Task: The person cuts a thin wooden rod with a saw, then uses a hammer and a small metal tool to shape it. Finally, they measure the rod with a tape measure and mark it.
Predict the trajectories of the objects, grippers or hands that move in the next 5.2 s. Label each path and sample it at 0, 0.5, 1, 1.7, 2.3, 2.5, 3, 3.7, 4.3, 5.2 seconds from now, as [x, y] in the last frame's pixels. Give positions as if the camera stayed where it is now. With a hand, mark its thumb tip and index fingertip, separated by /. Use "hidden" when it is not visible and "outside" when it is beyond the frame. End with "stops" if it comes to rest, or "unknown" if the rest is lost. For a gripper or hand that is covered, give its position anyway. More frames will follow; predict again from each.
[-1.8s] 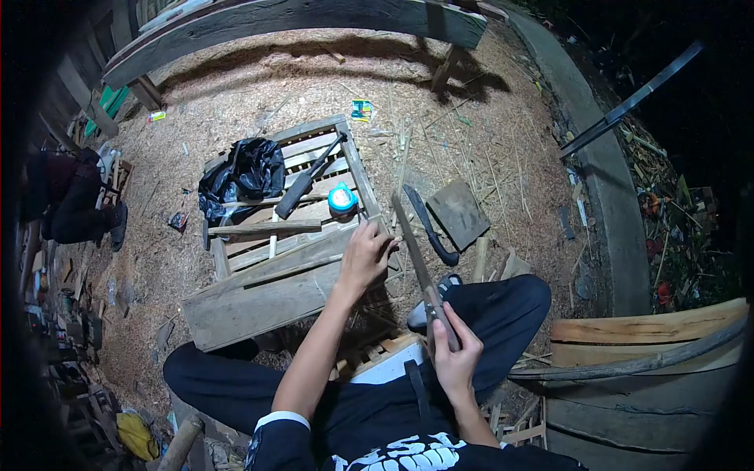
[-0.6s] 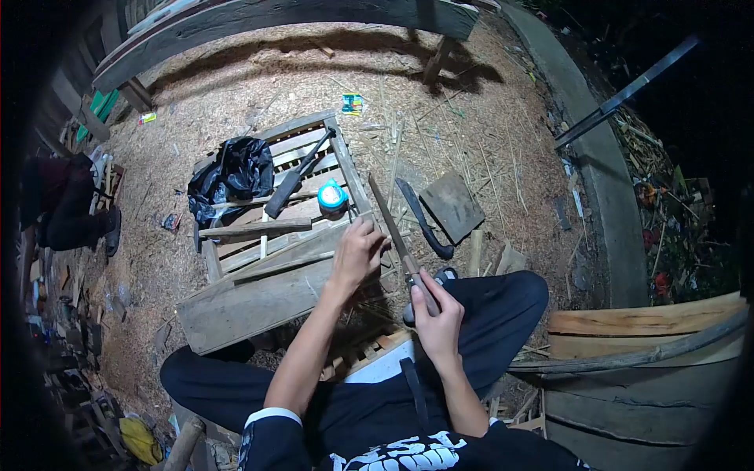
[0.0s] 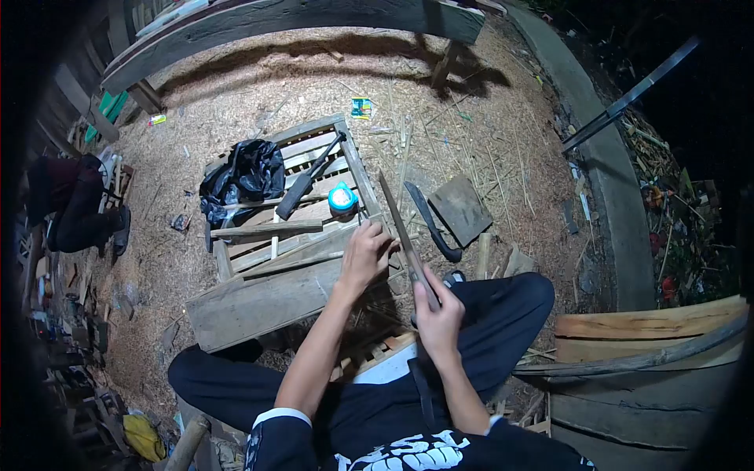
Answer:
hand saw with brown handle: [410, 253] [421, 280] [416, 268] [407, 245] [406, 243] [410, 252] [411, 251] [411, 251] [411, 246] [327, 223]
thin wooden rod: [320, 258] [322, 261] [320, 260] [321, 260] [320, 259] [322, 260] [323, 263] [324, 265] [324, 267] [230, 289]
left hand: [394, 242]/[389, 238] [395, 241]/[389, 235] [396, 242]/[393, 237] [395, 248]/[392, 245] [396, 245]/[388, 243] [398, 248]/[391, 246] [401, 251]/[395, 247] [397, 249]/[389, 247] [400, 249]/[394, 246] [278, 263]/[273, 254]
right hand: [420, 283]/[427, 267] [434, 314]/[442, 296] [429, 296]/[435, 279] [416, 273]/[424, 258] [414, 271]/[422, 257] [422, 287]/[430, 272] [418, 280]/[426, 265] [419, 277]/[429, 261] [419, 274]/[427, 260] [346, 272]/[354, 246]

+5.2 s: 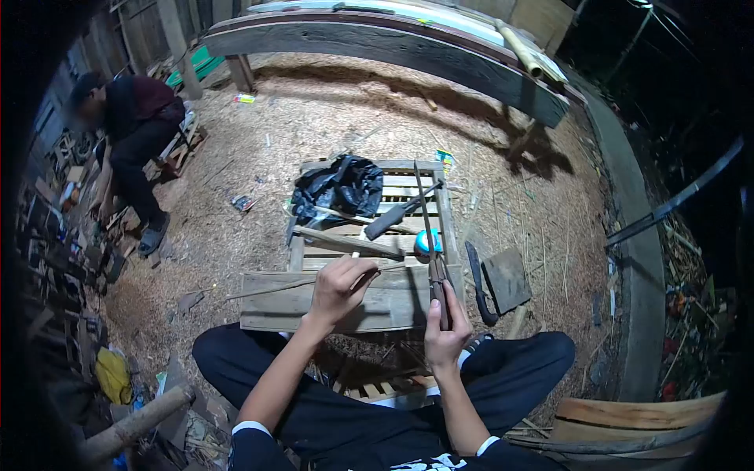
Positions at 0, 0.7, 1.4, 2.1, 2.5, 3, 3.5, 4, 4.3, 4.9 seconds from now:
hand saw with brown handle: [434, 253] [369, 247] [386, 246] stops
thin wooden rod: [316, 281] [299, 280] [332, 277] [324, 279] [324, 282] [328, 283] [327, 280] [333, 283] [331, 284] [311, 273]
left hand: [373, 273]/[373, 264] [356, 276]/[355, 265] [383, 288]/[393, 277] [379, 289]/[393, 283] [377, 293]/[389, 287] [379, 295]/[390, 290] [381, 292]/[393, 284] [383, 294]/[393, 282] [386, 293]/[392, 282] [364, 273]/[366, 261]
right hand: [436, 299]/[448, 279] [392, 284]/[400, 255] [411, 289]/[415, 278] [410, 291]/[414, 279] [408, 293]/[409, 283] [409, 296]/[412, 288] [410, 294]/[415, 283] [407, 293]/[414, 281] [404, 293]/[409, 280] [384, 313]/[391, 280]

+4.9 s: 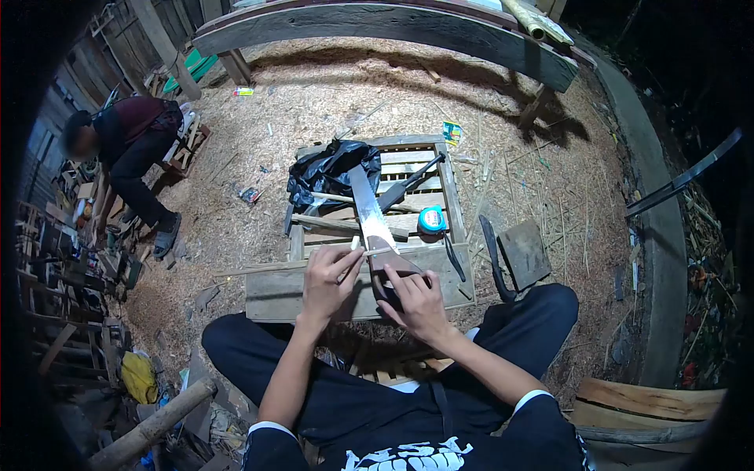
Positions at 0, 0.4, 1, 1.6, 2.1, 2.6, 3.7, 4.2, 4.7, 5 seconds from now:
hand saw with brown handle: [377, 233] [389, 234] [496, 223] [482, 228] [475, 225] [506, 244] [490, 267] [486, 267] [488, 278] [490, 288]
thin wooden rod: [304, 264] [298, 268] [343, 276] [341, 270] [323, 265] [369, 259] [393, 251] [395, 248] [396, 249] [399, 252]
wide grey wooden plank: [356, 287] [356, 287] [357, 287] [350, 285] [336, 279] stops
left hand: [360, 259]/[361, 247] [353, 267]/[357, 253] [407, 319]/[413, 268] [394, 315]/[401, 263] [377, 308]/[381, 259] [420, 278]/[442, 256] [464, 259]/[460, 251] [464, 261]/[465, 253] stops
right hand: [385, 300]/[389, 264] [406, 291]/[402, 257] [469, 280]/[467, 261] [459, 279]/[455, 258] [450, 272]/[456, 245] [500, 287]/[514, 265] [484, 310]/[494, 293] [486, 307]/[490, 295] [489, 320]/[491, 309] [491, 326]/[496, 315]

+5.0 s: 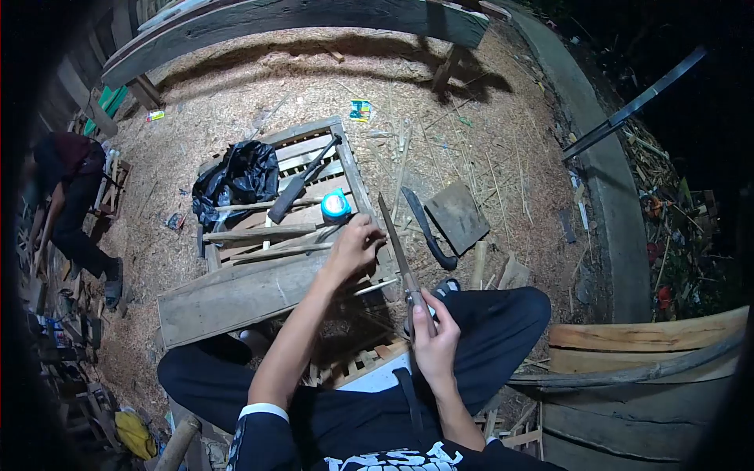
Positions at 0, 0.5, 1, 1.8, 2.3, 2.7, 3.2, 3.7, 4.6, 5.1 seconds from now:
hand saw with brown handle: [404, 268] [401, 269] [403, 277] [405, 279] [404, 273] [398, 255] [398, 252] [403, 270] [403, 263] [400, 255]
right hand: [417, 307]/[422, 293] [409, 305]/[415, 289] [411, 310]/[417, 296] [415, 311]/[418, 297] [413, 305]/[418, 292] [405, 281]/[411, 268] [404, 277]/[412, 262] [411, 291]/[415, 279] [410, 288]/[412, 275] [405, 279]/[409, 267]

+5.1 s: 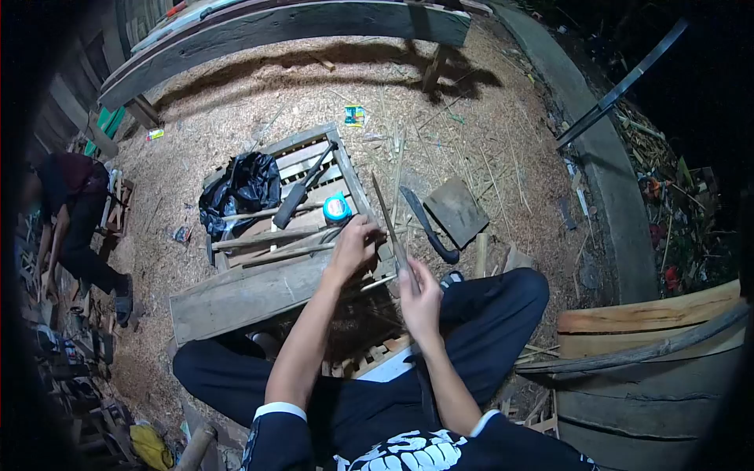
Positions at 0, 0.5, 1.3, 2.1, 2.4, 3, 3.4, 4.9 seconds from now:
hand saw with brown handle: [398, 247] [397, 244] [401, 250] [348, 218] [329, 201] [346, 187] [351, 196] [354, 189]
thin wooden rod: [313, 248] [313, 252] [313, 250] [250, 301] [246, 298] [254, 292] stops
left hand: [376, 239]/[379, 230] [376, 237]/[377, 228] [381, 233]/[380, 224] [275, 285]/[281, 267] [280, 281]/[283, 267] [300, 268]/[297, 253] [328, 273]/[324, 254] [300, 262]/[292, 249]
right hand: [404, 269]/[408, 259] [400, 269]/[409, 255] [410, 281]/[414, 267] [360, 259]/[358, 234] [341, 233]/[336, 213] [354, 218]/[355, 198] [355, 230]/[355, 210] [345, 220]/[341, 201]

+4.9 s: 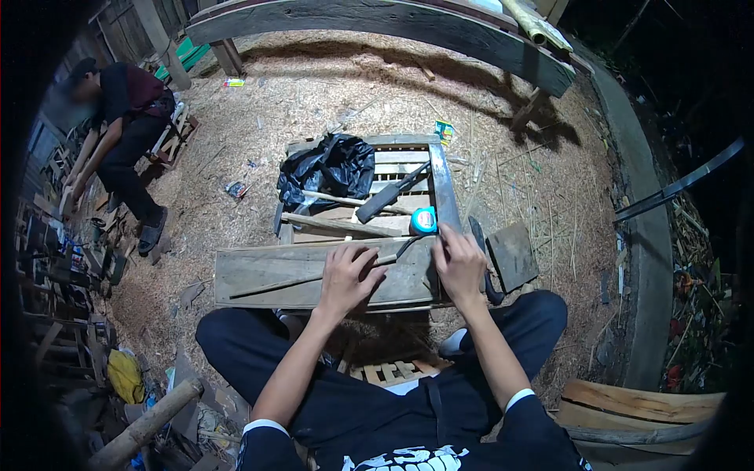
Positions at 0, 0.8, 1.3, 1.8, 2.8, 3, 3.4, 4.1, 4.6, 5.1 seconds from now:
dark metal chisel: [391, 194] [363, 211] [424, 233] [425, 252] [408, 255] [429, 251] [415, 258] [369, 256] [366, 261] [386, 259]
hammer with wooden handle: [335, 225] [335, 225] [335, 225] [335, 225] [335, 225] [335, 225] [335, 225] [335, 225] [326, 222] [426, 183]
left hand: [379, 265]/[375, 250] [352, 246]/[328, 211] [378, 283]/[378, 267] [387, 279]/[391, 265] [385, 270]/[388, 256] [382, 268]/[385, 252] [378, 267]/[380, 252] [368, 256]/[360, 239] [366, 262]/[365, 254] [383, 258]/[385, 248]
right hand: [438, 239]/[441, 220] [373, 210]/[361, 199] [414, 247]/[465, 200] [415, 253]/[412, 219] [398, 258]/[387, 228] [432, 251]/[402, 237] [418, 253]/[394, 241] [388, 229]/[384, 214] [360, 231]/[358, 222] [465, 226]/[460, 200]

